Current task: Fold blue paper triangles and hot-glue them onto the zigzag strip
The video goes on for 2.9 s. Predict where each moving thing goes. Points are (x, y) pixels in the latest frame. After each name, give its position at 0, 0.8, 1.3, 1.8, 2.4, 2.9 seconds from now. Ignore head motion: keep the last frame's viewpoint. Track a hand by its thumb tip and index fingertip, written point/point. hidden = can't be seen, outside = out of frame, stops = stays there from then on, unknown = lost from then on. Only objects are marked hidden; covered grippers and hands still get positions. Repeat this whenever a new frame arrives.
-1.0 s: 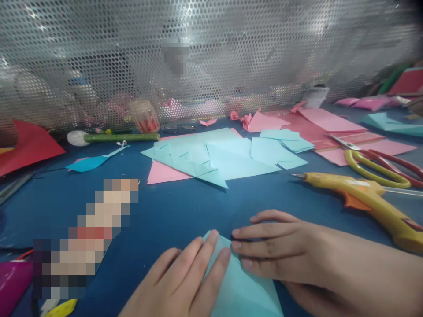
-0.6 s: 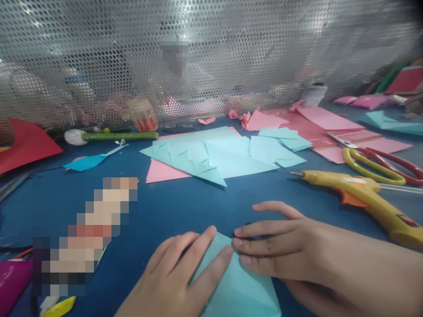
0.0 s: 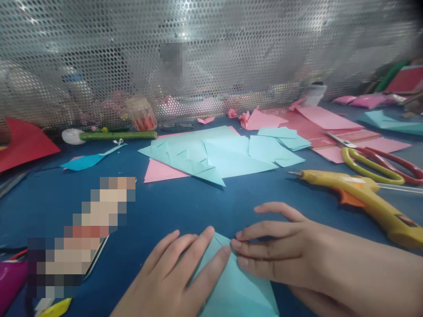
left hand: (205, 285)/(227, 248) (212, 283)/(224, 239) (208, 283)/(223, 239) (218, 294)/(226, 242) (191, 274)/(217, 249) (215, 303)/(218, 243)
right hand: (277, 278)/(233, 281) (275, 276)/(231, 276) (285, 277)/(239, 292) unknown

